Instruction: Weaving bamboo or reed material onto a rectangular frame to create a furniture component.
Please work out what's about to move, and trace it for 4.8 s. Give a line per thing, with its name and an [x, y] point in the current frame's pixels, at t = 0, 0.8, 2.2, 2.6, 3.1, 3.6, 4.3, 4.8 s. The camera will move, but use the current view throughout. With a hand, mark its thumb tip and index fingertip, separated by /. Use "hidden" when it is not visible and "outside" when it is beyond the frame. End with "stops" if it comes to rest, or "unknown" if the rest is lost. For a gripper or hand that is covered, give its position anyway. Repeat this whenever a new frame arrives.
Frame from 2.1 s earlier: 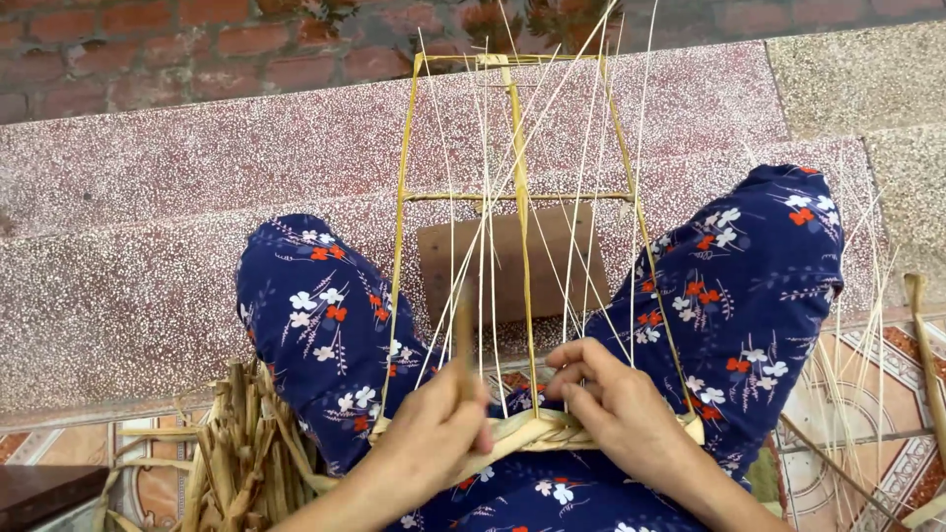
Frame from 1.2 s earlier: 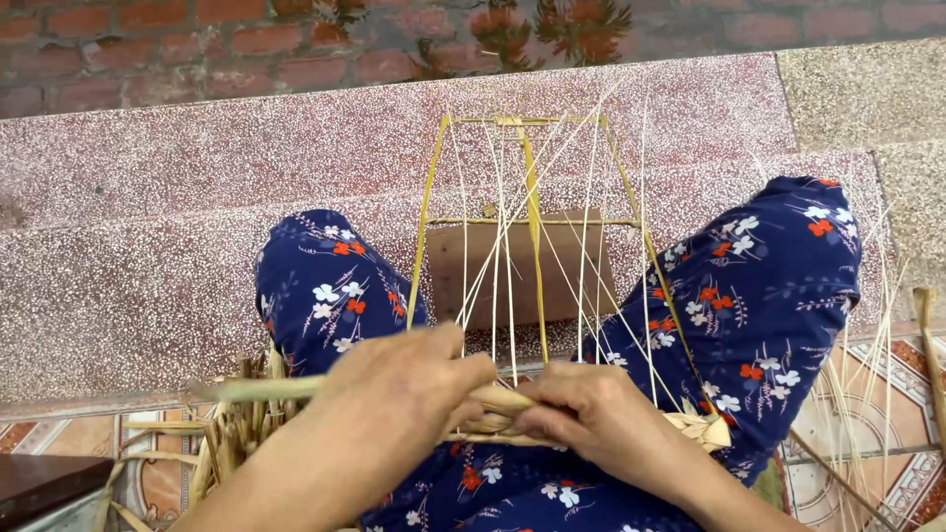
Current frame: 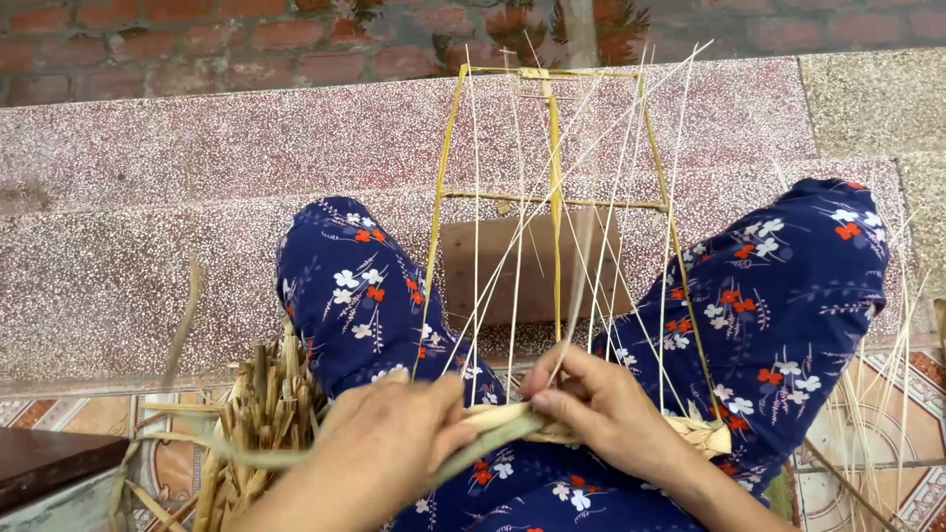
rectangular frame with thin ribs and woven reed edge: [556, 229] [549, 245] [549, 239] [544, 252] [550, 224] stops
left hand: [468, 424]/[444, 402] [484, 390]/[476, 366] [458, 433]/[478, 403] [459, 405]/[451, 375] [479, 394]/[466, 390] [499, 354]/[480, 379] [468, 449]/[454, 388] [430, 419]/[436, 413]
right hand: [540, 399]/[534, 390] [518, 403]/[513, 389] [539, 367]/[534, 358] [484, 407]/[482, 400] [509, 388]/[506, 374] [514, 368]/[504, 363] [490, 382]/[492, 378] [463, 429]/[461, 389]

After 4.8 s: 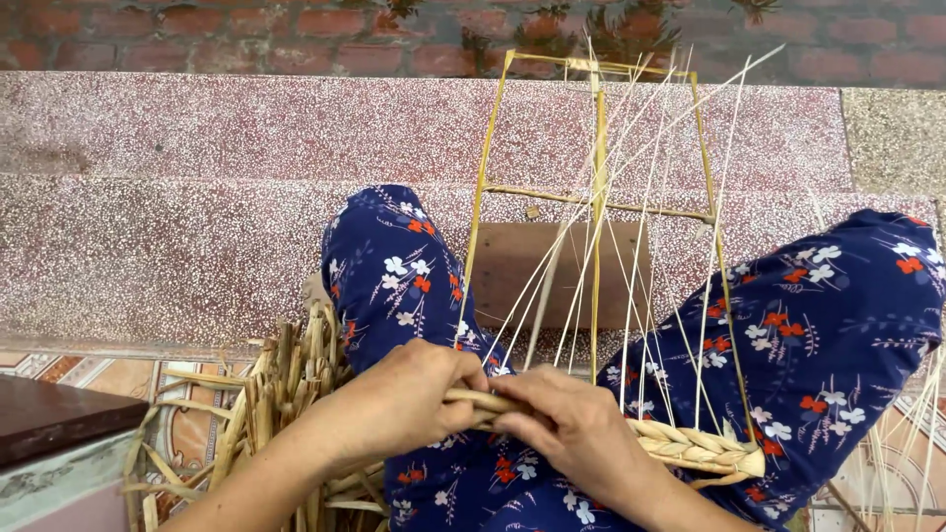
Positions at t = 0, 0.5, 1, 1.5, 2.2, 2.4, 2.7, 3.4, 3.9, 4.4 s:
long dried reed strand: hidden hidden hidden hidden hidden [253, 319] [69, 426] [202, 382] [250, 410] [261, 393]
left hand: [462, 411]/[467, 405] [501, 383]/[484, 392] [489, 403]/[502, 394] [380, 406]/[381, 393] [291, 323]/[286, 334] [194, 224]/[207, 229] [378, 322]/[413, 300] [487, 402]/[472, 399] [482, 391]/[467, 381] [455, 404]/[464, 392]
right hand: [495, 424]/[495, 384] [518, 396]/[515, 373] [491, 392]/[494, 390] [494, 383]/[500, 386] [499, 384]/[505, 387] [500, 386]/[506, 386] [502, 378]/[509, 380] [510, 409]/[524, 410] [500, 376]/[504, 378] [495, 339]/[493, 342]

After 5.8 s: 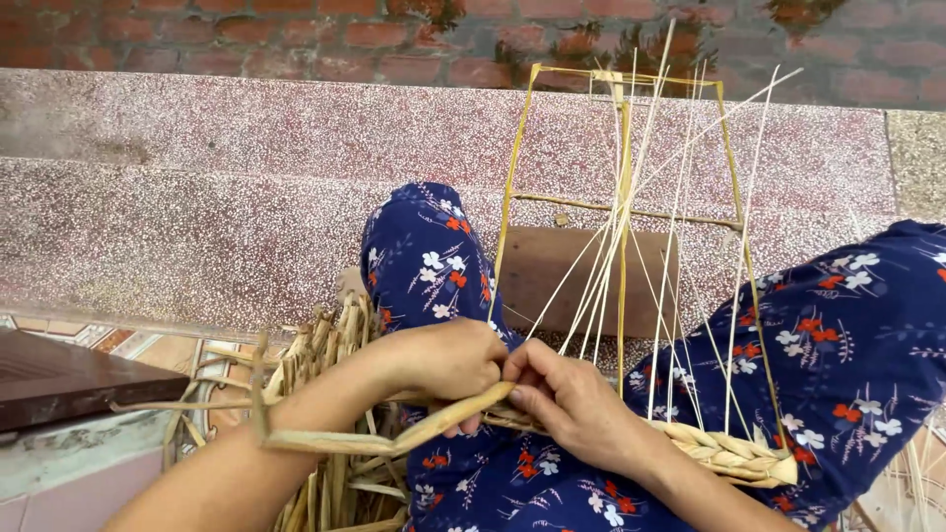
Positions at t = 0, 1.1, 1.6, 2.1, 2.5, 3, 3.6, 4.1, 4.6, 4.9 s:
rectangular frame with thin ribs and woven reed edge: [624, 241] [628, 246] [636, 239] [627, 235] [626, 233] [754, 140] outside [848, 3] outside outside
long dried reed strand: [229, 405] [452, 401] [317, 422] [430, 377] [455, 358] [260, 324] [311, 126] [306, 114] [353, 137] [366, 119]
left hand: [507, 378]/[505, 400] [440, 395]/[431, 387] [467, 409]/[465, 381] [490, 279]/[476, 269] [507, 244]/[503, 233] [516, 140]/[544, 150] [536, 20]/outside [551, 41]/[585, 22] [485, 70]/[518, 43] [475, 65]/[527, 46]
right hand: [512, 393]/[516, 381] [502, 376]/[506, 378] [545, 358]/[551, 347] [479, 401]/[478, 386] [482, 388]/[484, 383] [496, 380]/[503, 378] [525, 253]/[529, 235] [519, 239]/[518, 228] [500, 272]/[506, 260] [501, 273]/[508, 259]

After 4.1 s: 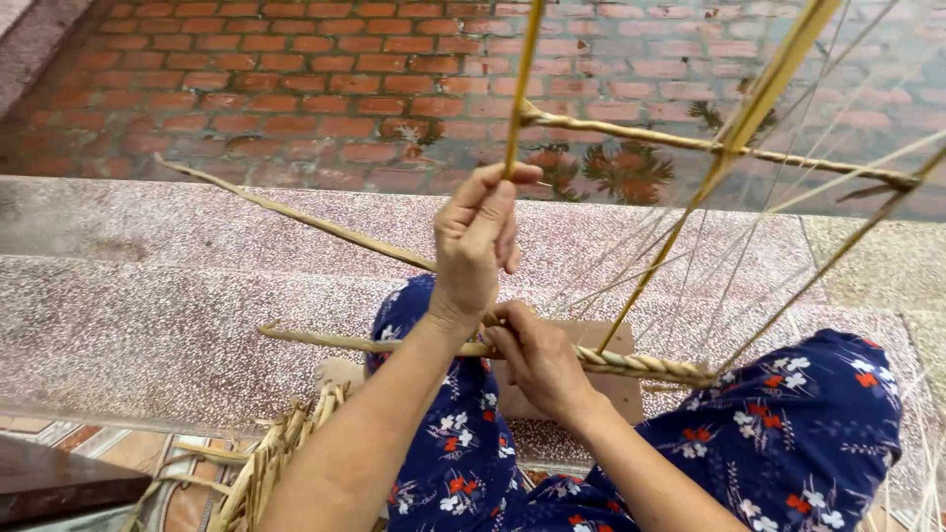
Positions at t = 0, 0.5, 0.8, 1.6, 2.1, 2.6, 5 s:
rectangular frame with thin ribs and woven reed edge: [717, 170] [630, 141] [689, 165] [713, 183] [685, 156] [682, 153] [743, 171]
long dried reed strand: [318, 225] [354, 244] [367, 232] [314, 304] [279, 207] [259, 271] [273, 397]
left hand: [509, 186]/[533, 174] [459, 204]/[484, 187] [449, 204]/[488, 192] [479, 222]/[491, 214] [487, 223]/[478, 184] [477, 214]/[473, 181] [459, 531]/[470, 488]
right hand: [491, 330]/[492, 321] [473, 360]/[480, 349] [474, 360]/[480, 348] [497, 334]/[491, 327] [475, 313]/[484, 321] [464, 335]/[462, 322] [473, 343]/[463, 330]

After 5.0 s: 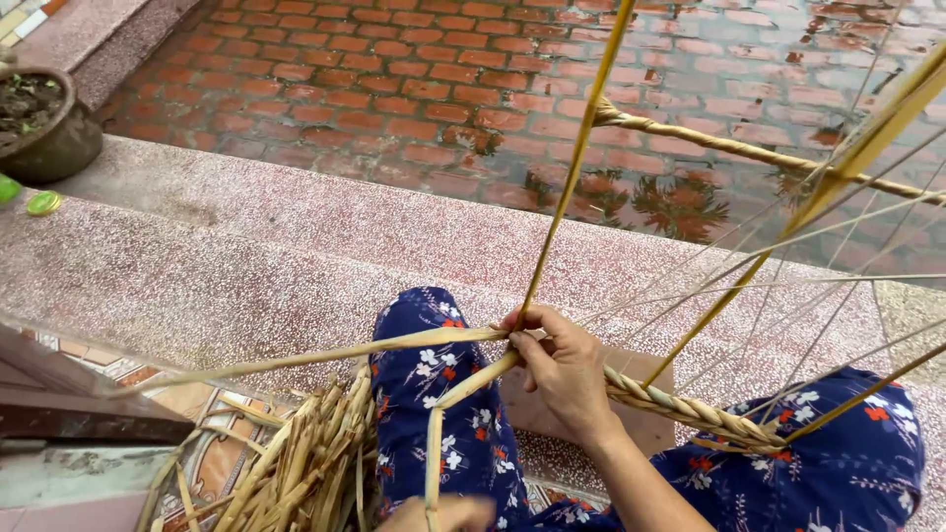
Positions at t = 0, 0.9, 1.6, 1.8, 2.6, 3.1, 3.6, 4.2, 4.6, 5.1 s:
rectangular frame with thin ribs and woven reed edge: [817, 192] [856, 177] [732, 161] [727, 170] [778, 166] [726, 163] [706, 164] [707, 163] [716, 169] [668, 178]
long dried reed strand: [325, 356] [449, 283] [595, 279] [616, 275] [670, 311] [655, 315] [657, 321] [660, 322] [665, 327] [523, 443]
left hand: [476, 517]/[491, 478] [497, 321]/[491, 301] [503, 330]/[517, 320] [511, 334]/[526, 324] [523, 325]/[518, 314] [514, 331]/[514, 313] [517, 359]/[518, 346] [509, 358]/[535, 347] [517, 339]/[519, 325] [522, 356]/[527, 348]
right hand: [515, 334]/[506, 320] [520, 329]/[515, 310] [553, 320]/[572, 306] [559, 314]/[578, 285] [689, 298]/[678, 294] [675, 296]/[659, 293] [680, 298]/[653, 302] [678, 298]/[652, 301] [689, 313]/[661, 315] [578, 517]/[552, 501]

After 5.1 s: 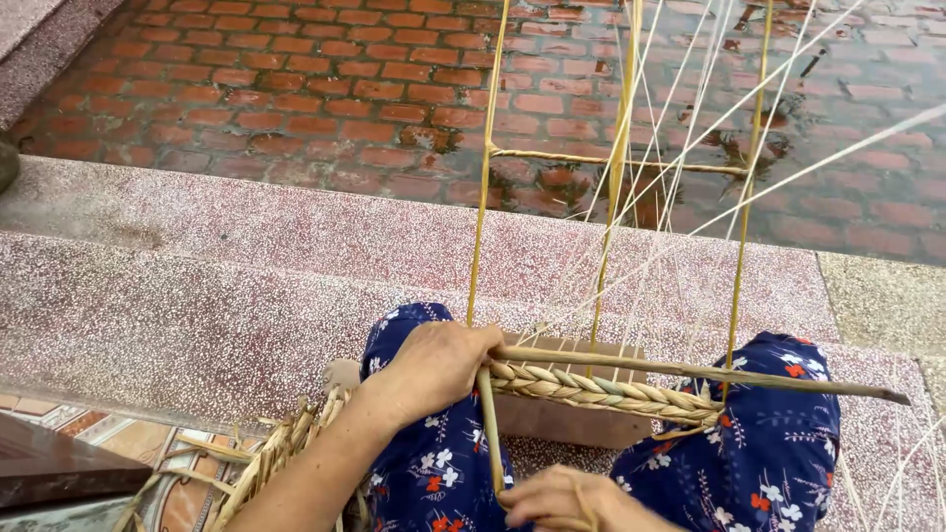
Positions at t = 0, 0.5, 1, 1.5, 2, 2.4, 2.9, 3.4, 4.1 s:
rectangular frame with thin ribs and woven reed edge: [616, 177] [621, 172] [622, 177] [612, 180] [620, 167] [663, 158] [688, 142] [632, 247] [630, 272]
long dried reed strand: [494, 451] [510, 450] [494, 458] [483, 460] [481, 456] [502, 458] [494, 462] [654, 471] [651, 484]
left hand: [488, 363]/[492, 354] [485, 355]/[484, 348] [489, 366]/[491, 348] [500, 357]/[490, 359] [499, 347]/[483, 350] [507, 332]/[500, 324] [508, 331]/[503, 332] [500, 415]/[494, 421] [501, 444]/[500, 426]
right hand: [551, 520]/[526, 506] [513, 352]/[500, 355] [516, 344]/[505, 340] [600, 252]/[599, 248] [609, 226]/[594, 208] [641, 226]/[631, 197] [671, 207]/[659, 182] [621, 307]/[614, 277] [618, 330]/[612, 299]

